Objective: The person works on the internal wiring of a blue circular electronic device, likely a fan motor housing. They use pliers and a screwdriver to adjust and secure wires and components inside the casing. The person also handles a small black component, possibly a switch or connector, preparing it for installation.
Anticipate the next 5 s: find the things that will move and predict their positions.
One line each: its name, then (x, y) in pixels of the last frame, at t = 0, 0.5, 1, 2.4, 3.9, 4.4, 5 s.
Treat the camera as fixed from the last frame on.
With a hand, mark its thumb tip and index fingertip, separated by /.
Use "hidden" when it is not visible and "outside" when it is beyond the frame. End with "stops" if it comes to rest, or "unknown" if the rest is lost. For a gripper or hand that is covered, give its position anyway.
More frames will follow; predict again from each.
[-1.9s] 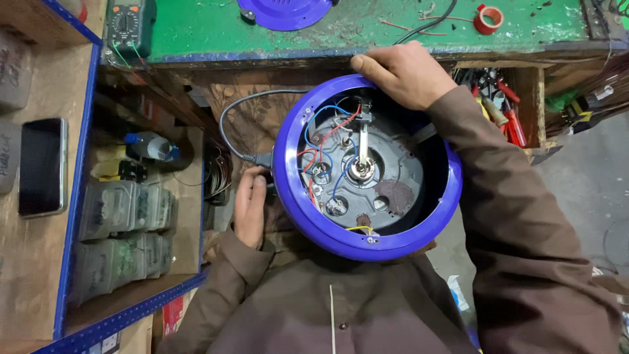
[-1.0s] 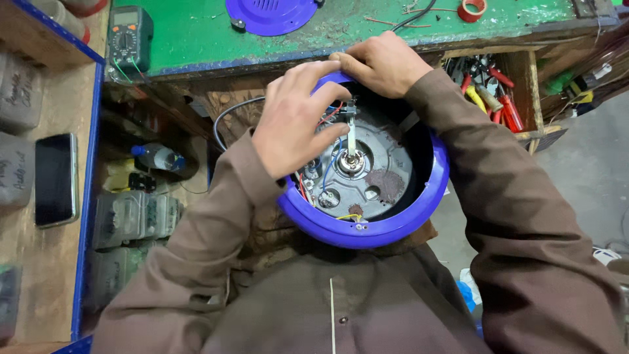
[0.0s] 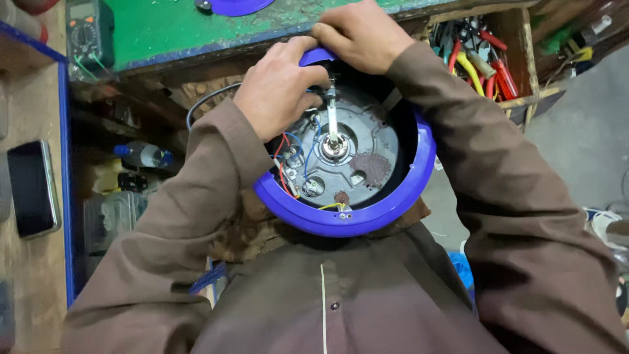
blue round cooker housing: (340, 143) (336, 139) (336, 139) (335, 137) (328, 136) stops
left hand: (318, 102)/(323, 87) (316, 101)/(319, 83) (315, 96)/(321, 82) (315, 94)/(319, 83) (313, 96)/(318, 79) (308, 58)/(312, 66) (307, 58)/(307, 65)
right hand: (316, 30)/(339, 44) (352, 83)/(338, 75) (349, 95)/(330, 89) (333, 116)/(334, 84) (353, 113)/(329, 114) (329, 128)/(315, 125) (331, 123)/(324, 124)

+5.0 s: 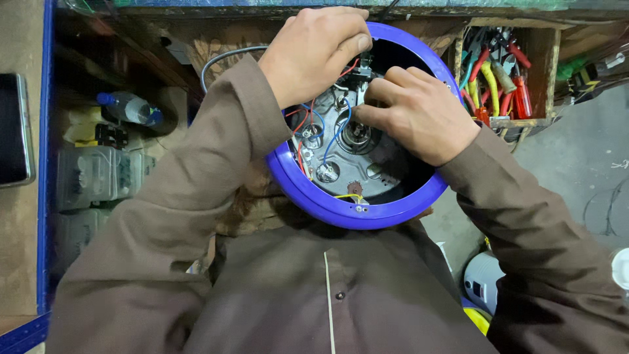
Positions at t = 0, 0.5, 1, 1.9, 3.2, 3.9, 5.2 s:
blue round cooker housing: (362, 126) (364, 125) (370, 119) (365, 106) stops
left hand: (366, 37)/(359, 45) (359, 36)/(362, 45) (362, 3)/(361, 23) outside/(354, 1) outside/(344, 7) outside/(345, 7) (346, 22)/(352, 29)
right hand: (371, 113)/(363, 113) (372, 123)/(362, 111) (405, 168)/(416, 175) (445, 45)/(438, 91) (443, 53)/(433, 93) (440, 52)/(437, 94) (417, 83)/(423, 121)

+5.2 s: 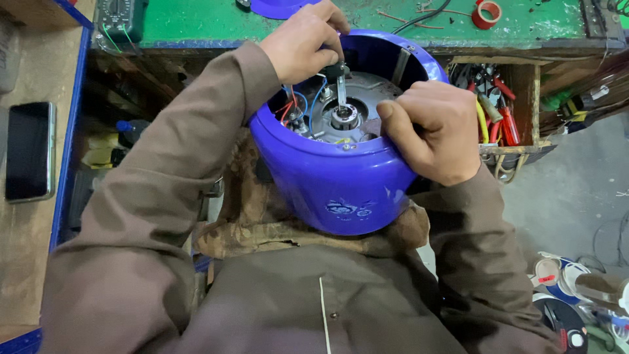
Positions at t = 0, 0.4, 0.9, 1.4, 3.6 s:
blue round cooker housing: (349, 131) (354, 142) (358, 153) (355, 154) (353, 139)
left hand: (335, 56)/(340, 62) (341, 86)/(342, 91) (352, 102)/(340, 109) (351, 106)/(339, 115) unknown
right hand: (383, 103)/(394, 137) (382, 178)/(408, 198) (386, 207)/(398, 214) (385, 210)/(392, 213) (382, 130)/(418, 160)

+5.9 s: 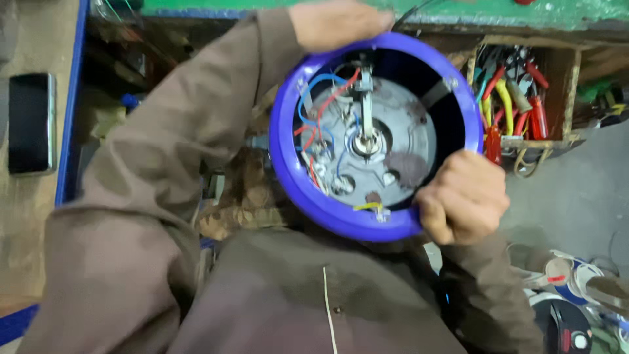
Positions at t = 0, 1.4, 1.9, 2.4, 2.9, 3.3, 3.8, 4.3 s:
blue round cooker housing: (375, 137) (357, 61) (360, 75) (358, 85) (354, 98) (351, 97) (346, 101) (351, 85)
left hand: outside/(392, 31) (301, 38)/(335, 14) (331, 39)/(328, 39) (334, 54)/(325, 38) (327, 48)/(321, 38) (325, 54)/(317, 46) (318, 58)/(311, 48) (323, 57)/(329, 42)
right hand: (425, 192)/(423, 203) (400, 108)/(400, 125) (401, 114)/(403, 130) (367, 66)/(367, 42) (338, 57)/(341, 42) (328, 54)/(331, 48) (321, 56)/(325, 53) (394, 37)/(386, 24)

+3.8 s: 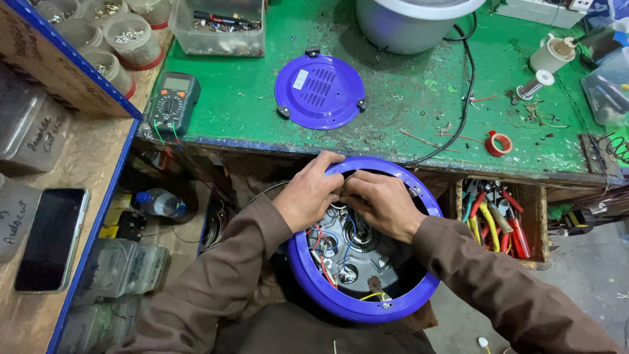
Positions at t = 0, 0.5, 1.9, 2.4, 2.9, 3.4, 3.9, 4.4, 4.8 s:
blue round cooker housing: (365, 239) (374, 234) (371, 239) (371, 238) (370, 239) (375, 240) (377, 236) stops
teal-handled long-nose pliers: (470, 200) (470, 200) (470, 200) (479, 207) (490, 215) (512, 286) (483, 288) (419, 253) (391, 237)
left hand: (339, 197)/(334, 191) (344, 198)/(350, 188) (350, 196)/(348, 188) (349, 193)/(347, 187) (352, 193)/(349, 186) (353, 199)/(349, 188) (353, 195)/(347, 184) stops
right hand: (344, 200)/(348, 199) (415, 211)/(408, 200) (476, 210)/(484, 205) (460, 199)/(477, 194) (486, 209)/(486, 202) (506, 301)/(502, 267) (482, 297)/(479, 309) (436, 265)/(421, 281) (403, 246)/(398, 267)

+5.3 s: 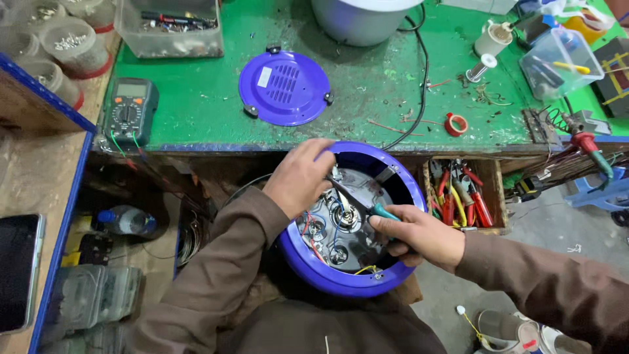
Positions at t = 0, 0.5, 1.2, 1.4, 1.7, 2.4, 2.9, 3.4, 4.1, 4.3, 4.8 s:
left hand: (331, 185)/(329, 166) (363, 217)/(368, 197) (363, 225)/(357, 203) (361, 229)/(354, 205) (360, 230)/(353, 203) (328, 195)/(323, 176) (334, 197)/(319, 175) (336, 193)/(321, 179) (358, 198)/(360, 189) (373, 222)/(369, 200) (363, 224)/(357, 203)

